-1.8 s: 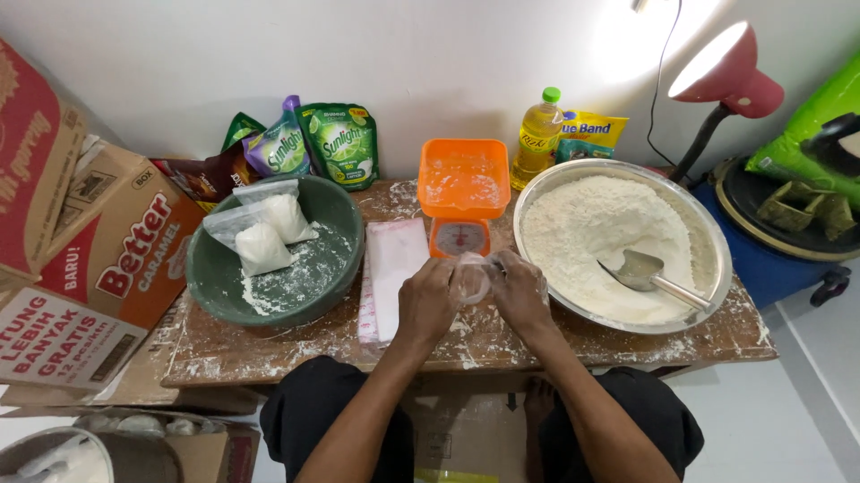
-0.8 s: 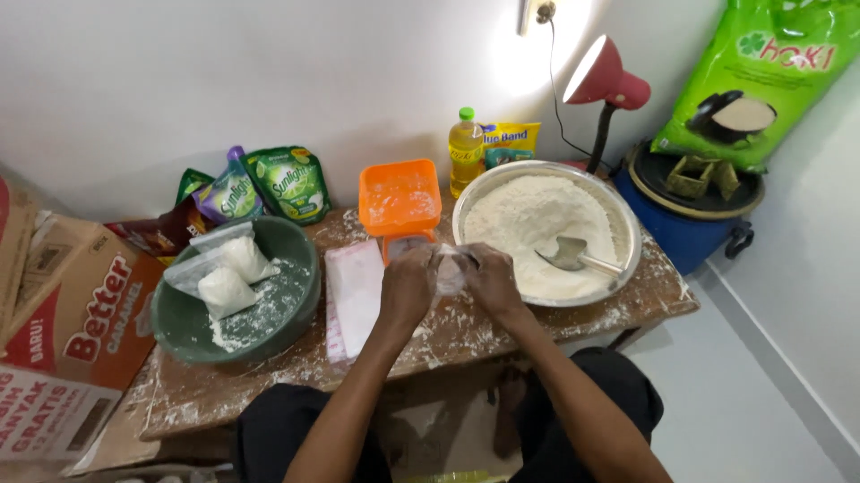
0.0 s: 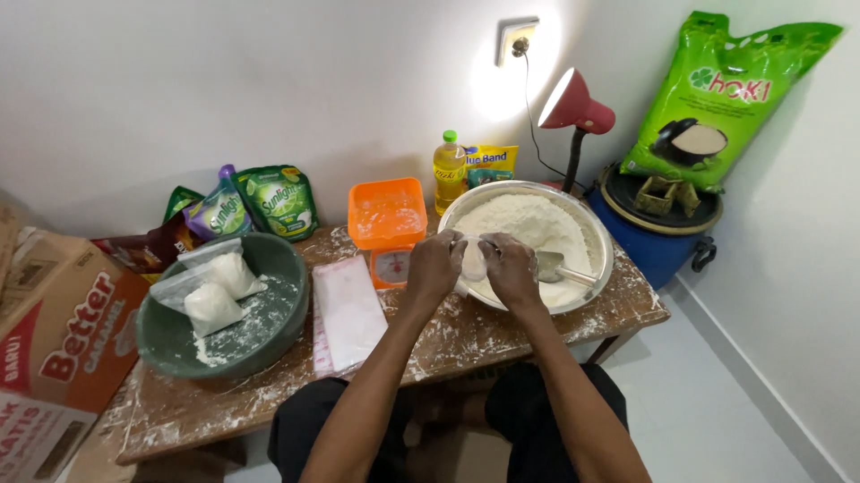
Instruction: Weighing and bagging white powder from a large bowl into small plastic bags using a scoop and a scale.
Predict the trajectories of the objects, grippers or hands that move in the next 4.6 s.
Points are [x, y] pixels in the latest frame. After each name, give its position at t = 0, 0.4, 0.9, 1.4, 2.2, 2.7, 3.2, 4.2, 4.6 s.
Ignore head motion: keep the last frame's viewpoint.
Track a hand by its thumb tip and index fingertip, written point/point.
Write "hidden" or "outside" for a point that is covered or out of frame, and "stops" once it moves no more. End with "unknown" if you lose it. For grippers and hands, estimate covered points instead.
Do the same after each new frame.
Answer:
small clear plastic bag: [473, 260] [490, 248] [508, 244] [500, 235] [497, 228] [489, 233] [488, 240] [499, 242] [503, 246]
metal scoop: [556, 270] [556, 270] [556, 270] [557, 266] [547, 257] [556, 267] [543, 268] [564, 255] [562, 245]
left hand: [466, 241]/[461, 238] [483, 230]/[479, 229] [495, 228]/[491, 229] [486, 216]/[482, 218] [488, 209]/[484, 212] [481, 210]/[479, 214] [478, 219]/[475, 223] [487, 225]/[484, 229] [490, 229]/[489, 233]
right hand: [480, 240]/[479, 236] [498, 228]/[496, 226] [518, 225]/[516, 231] [563, 267]/[570, 268] [549, 262]/[552, 271] [570, 285]/[572, 287] [552, 283]/[555, 290] [577, 285]/[585, 290] [578, 269]/[590, 281]

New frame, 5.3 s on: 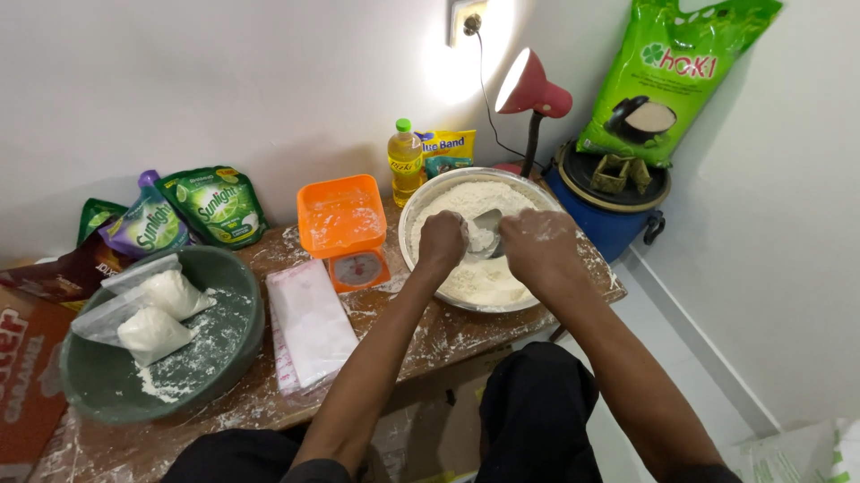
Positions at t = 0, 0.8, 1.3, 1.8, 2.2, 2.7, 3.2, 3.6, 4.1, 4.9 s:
small clear plastic bag: [476, 239] [460, 233] [467, 231] [481, 232] [485, 234] [484, 226] [491, 218] [490, 218] [483, 218] [389, 188]
metal scoop: [493, 231] [472, 231] [522, 235] [511, 256] [504, 260] stops
left hand: [462, 225]/[462, 228] [448, 221]/[450, 225] [456, 208]/[458, 210] [472, 214]/[479, 211] [484, 212]/[488, 210] [469, 211]/[468, 215] [478, 210]/[478, 217] [476, 205]/[475, 207] [474, 196]/[469, 196] [369, 165]/[375, 176]
right hand: [517, 234]/[519, 249] [506, 235]/[501, 242] [550, 243]/[543, 256] [523, 269]/[523, 275] [497, 236]/[502, 249] [491, 222]/[497, 243] [518, 226]/[489, 226] [517, 209]/[508, 228] [495, 208]/[494, 226] [404, 176]/[413, 199]

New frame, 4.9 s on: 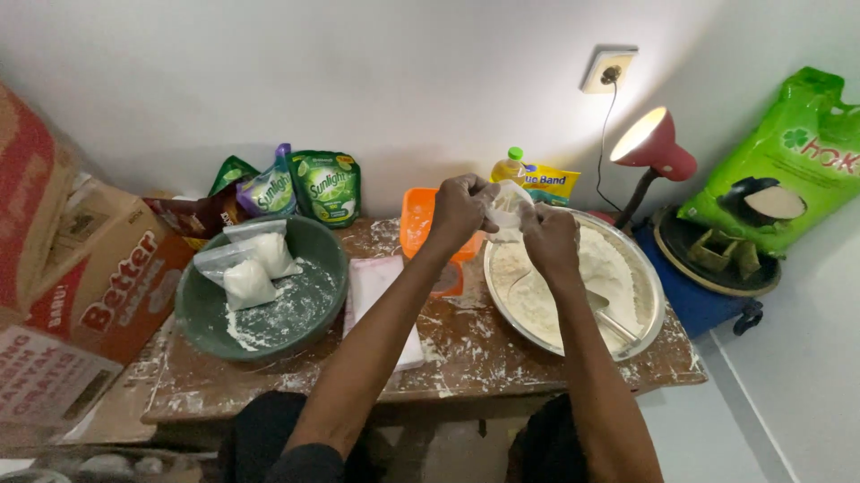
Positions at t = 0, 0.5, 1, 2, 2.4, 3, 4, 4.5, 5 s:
small clear plastic bag: [507, 211] [443, 202] [441, 212] [444, 219] [444, 219] [444, 219] [451, 216] [453, 211] [466, 202]
left hand: [496, 185]/[497, 196] [434, 182]/[435, 193] [441, 187]/[434, 199] [381, 199]/[389, 226] [375, 220]/[384, 236] [390, 237]/[399, 250] [441, 198]/[429, 196] [438, 200]/[441, 204] [449, 195]/[454, 196]
right hand: [522, 202]/[522, 226] [461, 196]/[467, 216] [450, 199]/[461, 219] [486, 206]/[488, 224] [486, 224]/[486, 240] [483, 245]/[484, 245] [466, 215]/[469, 211] [468, 216]/[469, 209] [491, 217]/[483, 220]

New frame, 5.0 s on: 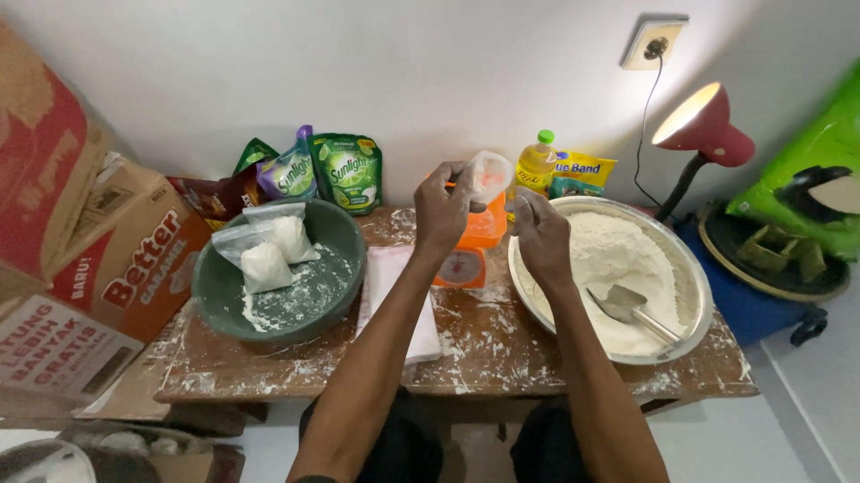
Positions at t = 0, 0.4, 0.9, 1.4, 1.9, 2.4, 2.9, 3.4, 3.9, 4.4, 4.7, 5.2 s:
small clear plastic bag: [488, 178] [540, 205] [577, 252] [587, 261] [584, 260] [588, 263] [590, 268] [588, 270] [597, 275] [619, 293] [629, 296] [629, 288]
metal scoop: [632, 309] [632, 309] [632, 309] [619, 306] [624, 303] [646, 319] [621, 313] [631, 308] [693, 311] [681, 306] [665, 295] [656, 280]
left hand: [469, 169]/[475, 172] [522, 189]/[522, 191] [575, 236]/[559, 236] [579, 235]/[576, 247] [578, 235]/[576, 241] [583, 239]/[580, 244] [589, 244]/[583, 246] [589, 246]/[584, 248] [597, 251]/[595, 252] [616, 268]/[613, 270] stops
right hand: [516, 197]/[507, 202] [574, 204]/[549, 228] [597, 237]/[583, 254] [626, 271]/[631, 290] [647, 301]/[643, 308] [692, 322]/[682, 333] [648, 314]/[646, 327] [657, 317]/[660, 328] [742, 336]/[730, 341] [724, 327]/[718, 335] [713, 310]/[716, 326] [692, 285]/[689, 299]

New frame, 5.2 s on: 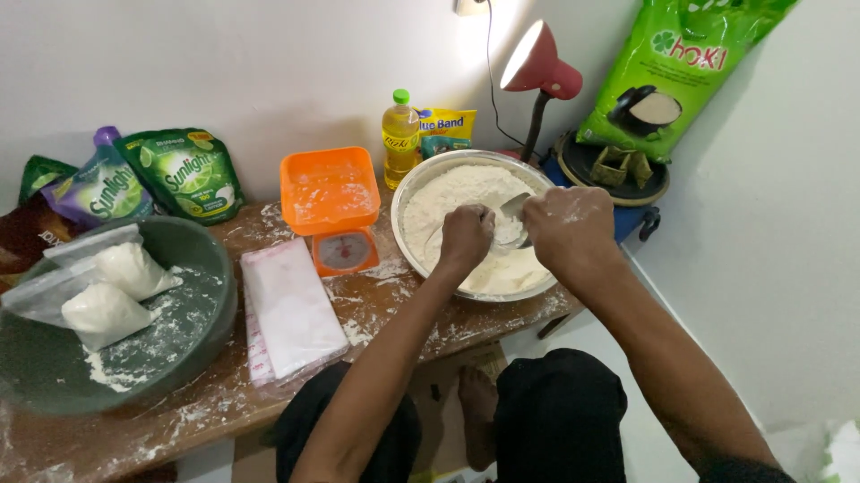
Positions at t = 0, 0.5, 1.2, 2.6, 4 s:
small clear plastic bag: [504, 231] [502, 224] [488, 226] [494, 223] [452, 191]
metal scoop: [520, 219] [523, 214] [520, 247] [508, 252] [508, 252]
left hand: [490, 215]/[491, 216] [487, 216]/[488, 216] [478, 203]/[481, 200] [487, 231]/[479, 205] [444, 164]/[441, 165]
right hand: [546, 217]/[548, 230] [553, 214]/[555, 222] [546, 238]/[540, 246] [510, 210]/[510, 229] [465, 170]/[461, 194]

